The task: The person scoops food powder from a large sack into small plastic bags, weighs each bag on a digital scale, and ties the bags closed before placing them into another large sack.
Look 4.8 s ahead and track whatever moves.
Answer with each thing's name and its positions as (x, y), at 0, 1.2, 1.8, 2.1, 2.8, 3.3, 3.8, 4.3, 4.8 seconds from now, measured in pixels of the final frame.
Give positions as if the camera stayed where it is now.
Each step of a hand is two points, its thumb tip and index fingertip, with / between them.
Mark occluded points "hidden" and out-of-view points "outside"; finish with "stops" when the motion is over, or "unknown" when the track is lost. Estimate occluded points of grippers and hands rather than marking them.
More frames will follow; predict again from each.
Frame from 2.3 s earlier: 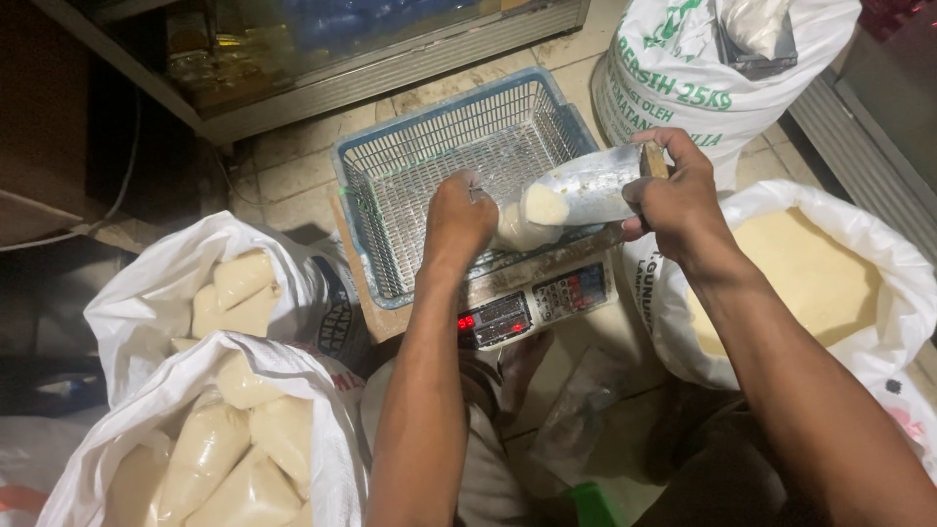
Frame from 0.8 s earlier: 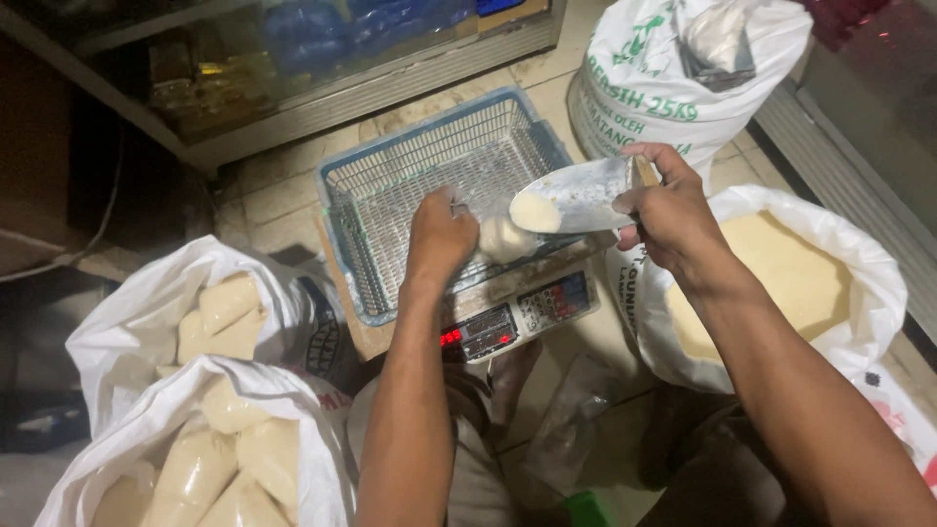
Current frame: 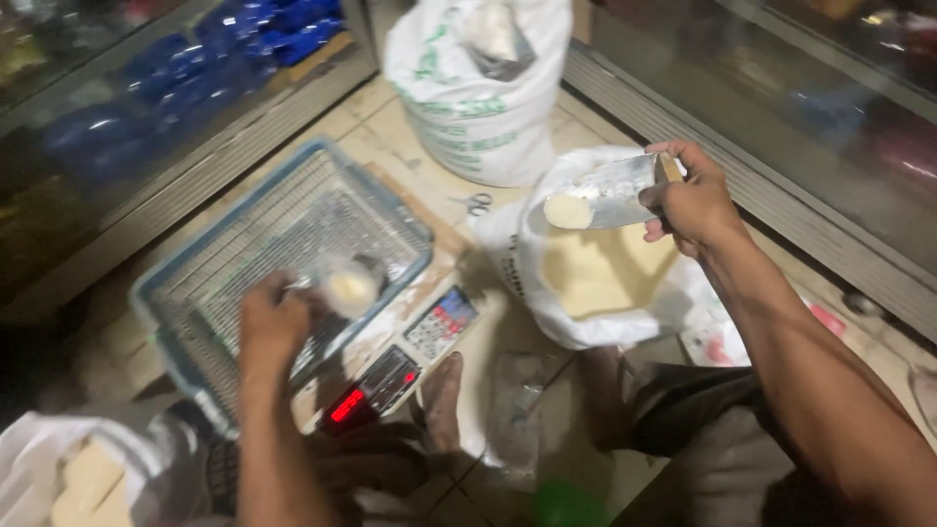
metal scoop: (609, 193) (502, 192) (351, 264) (356, 259) (373, 238) (373, 239) (354, 265) (393, 240) (393, 239)
left hand: (299, 295)/(307, 282) (312, 300)/(302, 267) (330, 298)/(330, 281) (331, 298)/(332, 281) (295, 295)/(297, 276) (302, 297)/(307, 282) (327, 301)/(327, 282) (296, 302)/(296, 282) (292, 300)/(285, 277)
right hand: (646, 196)/(648, 154) (550, 191)/(528, 132) (386, 237)/(334, 217) (392, 248)/(353, 217) (411, 233)/(382, 192) (411, 234)/(382, 196) (393, 258)/(353, 223) (424, 236)/(402, 191) (429, 235)/(410, 189)

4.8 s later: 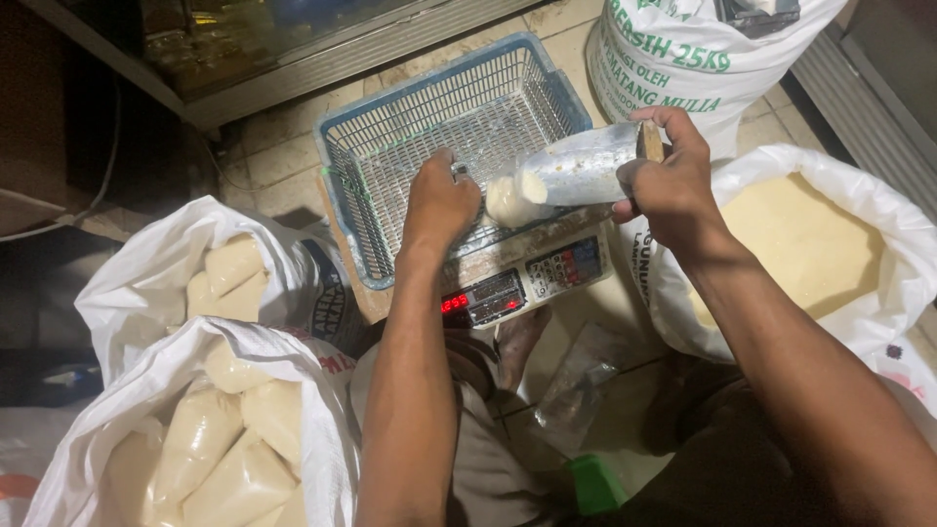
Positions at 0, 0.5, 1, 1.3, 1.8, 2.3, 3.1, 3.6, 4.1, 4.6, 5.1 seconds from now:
metal scoop: (586, 167) (581, 170) (560, 180) (582, 172) (583, 172) (591, 171) (643, 168) (797, 199) (862, 254) (784, 273) (748, 292)
left hand: (472, 189)/(465, 165) (490, 205)/(488, 187) (497, 205)/(502, 188) (475, 194)/(470, 172) (461, 185)/(454, 161) (458, 183)/(453, 160) (460, 184)/(452, 158) (478, 182)/(464, 156) (483, 170)/(472, 153) (494, 173)/(480, 154) (491, 174)/(479, 152)
right hand: (629, 175)/(628, 120) (619, 178)/(609, 120) (603, 185)/(595, 135) (613, 181)/(616, 126) (620, 183)/(623, 130) (635, 180)/(639, 133) (687, 185)/(707, 134) (848, 224)/(886, 185) (909, 273)/(931, 223) (813, 285)/(812, 249) (761, 289)/(774, 270)

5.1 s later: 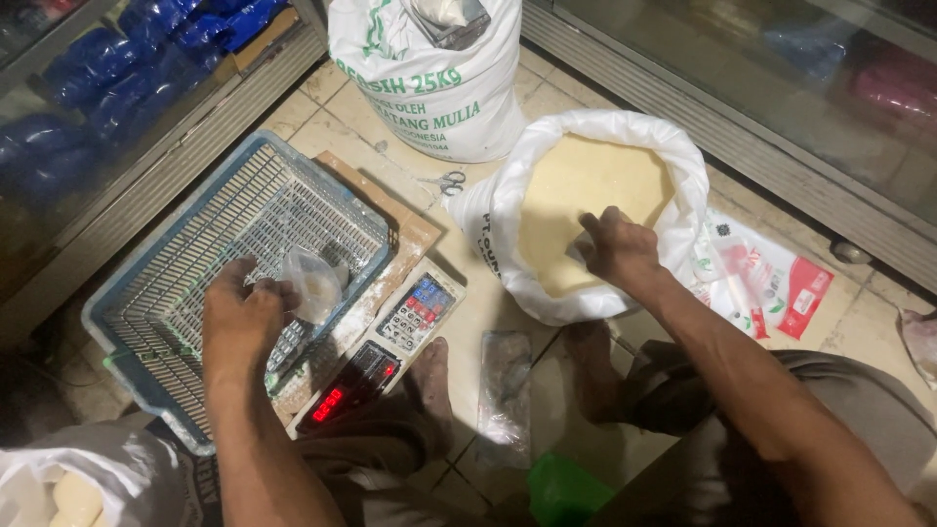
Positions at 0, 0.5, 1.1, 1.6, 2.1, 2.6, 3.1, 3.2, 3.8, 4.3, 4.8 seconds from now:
metal scoop: (584, 247) (600, 237) stops
small plastic bag of powder: (312, 285) (312, 285) (316, 277) (297, 284) (281, 293) (292, 289) (277, 286) (282, 287) (268, 293) (285, 292) (307, 276)
left hand: (259, 288)/(247, 268) (253, 301)/(244, 283) (295, 302)/(290, 277) (263, 260)/(262, 256) (257, 283)/(216, 248) (249, 293)/(250, 296) (234, 300)/(241, 289) (238, 296)/(246, 285) (213, 299)/(216, 281) (274, 303)/(210, 250) (291, 284)/(273, 256)
right hand: (581, 247)/(584, 225) (471, 234)/(474, 226) (323, 255)/(323, 245) (265, 281)/(271, 246) (259, 288)/(252, 261) (283, 259)/(260, 249) (268, 250)/(232, 233) (277, 256)/(248, 235) (246, 249)/(230, 205) (264, 263)/(270, 270) (319, 286)/(327, 274)

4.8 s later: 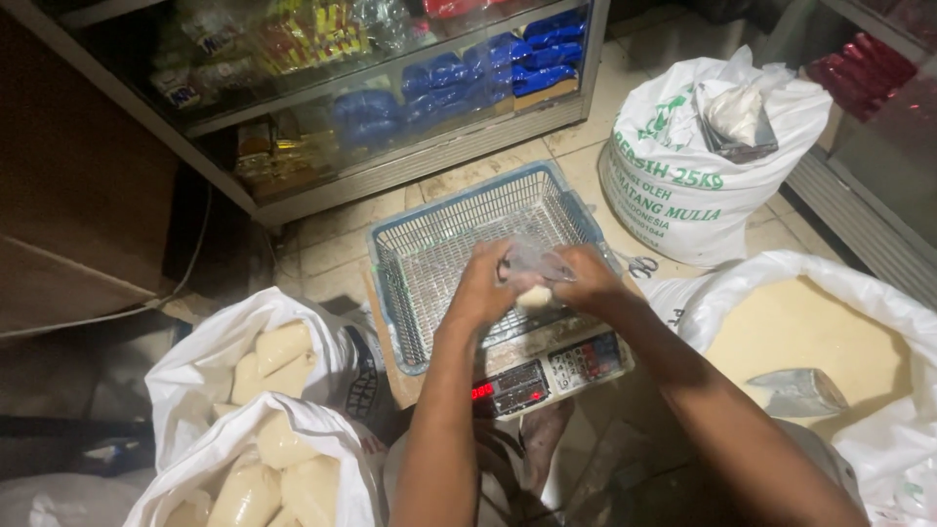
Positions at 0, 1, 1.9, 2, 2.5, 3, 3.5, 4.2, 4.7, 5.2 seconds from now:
small plastic bag of powder: (533, 285) (546, 278) (475, 257) (469, 257) (507, 285) (552, 265) (538, 283) (544, 290) (562, 237) (506, 304)
left hand: (533, 285)/(528, 258) (539, 252)/(543, 270) (428, 221)/(449, 222) (422, 221)/(441, 225) (498, 248)/(512, 254) (553, 254)/(548, 270) (544, 286)/(543, 285) (545, 289)/(543, 296) (535, 239)/(545, 239) (497, 230)/(505, 241)
right hand: (538, 298)/(547, 292) (534, 241)/(527, 230) (507, 294)/(507, 253) (507, 300)/(505, 253) (548, 292)/(544, 215) (586, 228)/(575, 209) (548, 253)/(544, 245) (561, 280)/(558, 278) (548, 278)/(537, 293) (496, 255)/(488, 253)

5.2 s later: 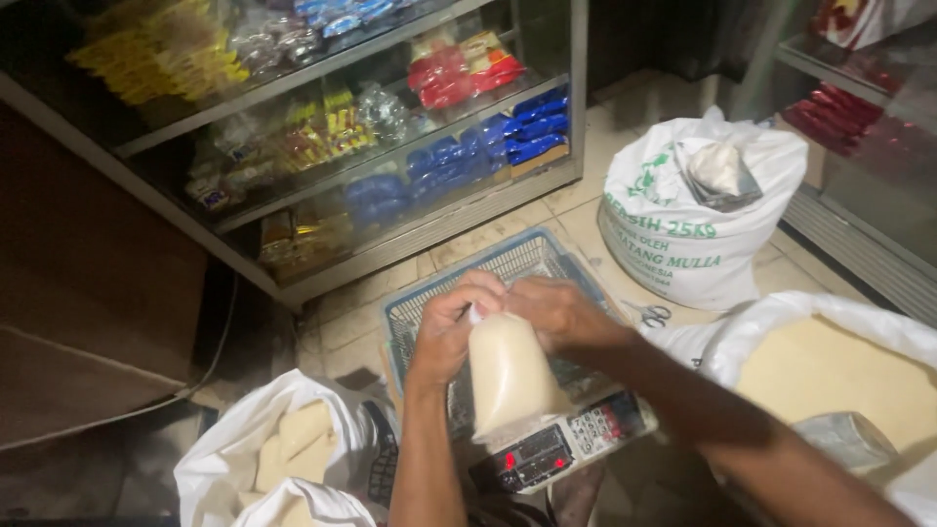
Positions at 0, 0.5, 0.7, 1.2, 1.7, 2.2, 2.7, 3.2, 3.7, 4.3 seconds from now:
small plastic bag of powder: (511, 372) (520, 326) (527, 328) (538, 342) (542, 335) (549, 347) (545, 349) (553, 351) (544, 343) (541, 325)
left hand: (494, 303)/(504, 311) (495, 302)/(503, 296) (510, 306)/(519, 301) (533, 327)/(539, 314) (541, 326)/(546, 313) (549, 325)/(538, 309) (551, 326)/(542, 313) (546, 327)/(558, 328) (545, 331)/(544, 340) (530, 306)/(531, 306)
right hand: (497, 325)/(489, 323) (517, 293)/(520, 298) (533, 306)/(531, 310) (536, 321)/(529, 306) (532, 321)/(546, 298) (542, 317)/(564, 311) (547, 330)/(550, 333) (548, 314)/(555, 320) (534, 319)/(551, 329) (522, 342)/(533, 308)

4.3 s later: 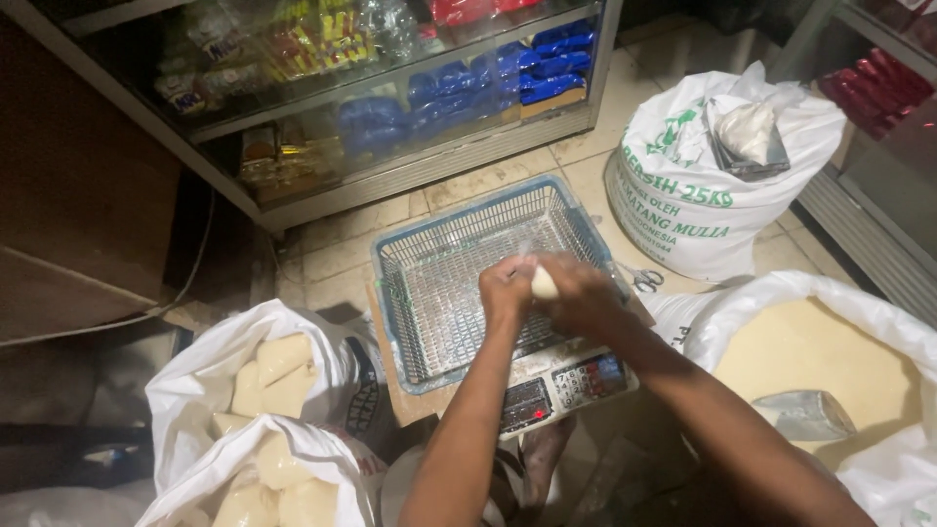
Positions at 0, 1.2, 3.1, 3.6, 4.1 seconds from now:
small plastic bag of powder: (542, 283) outside hidden hidden hidden
empty clear plastic bag: hidden hidden (605, 505) (619, 502) (631, 478)
left hand: (534, 262)/(533, 262) outside unknown
right hand: (519, 298)/(534, 263) outside/(271, 503) (632, 513)/(635, 509) (608, 519)/(608, 507) (661, 497)/(668, 509)

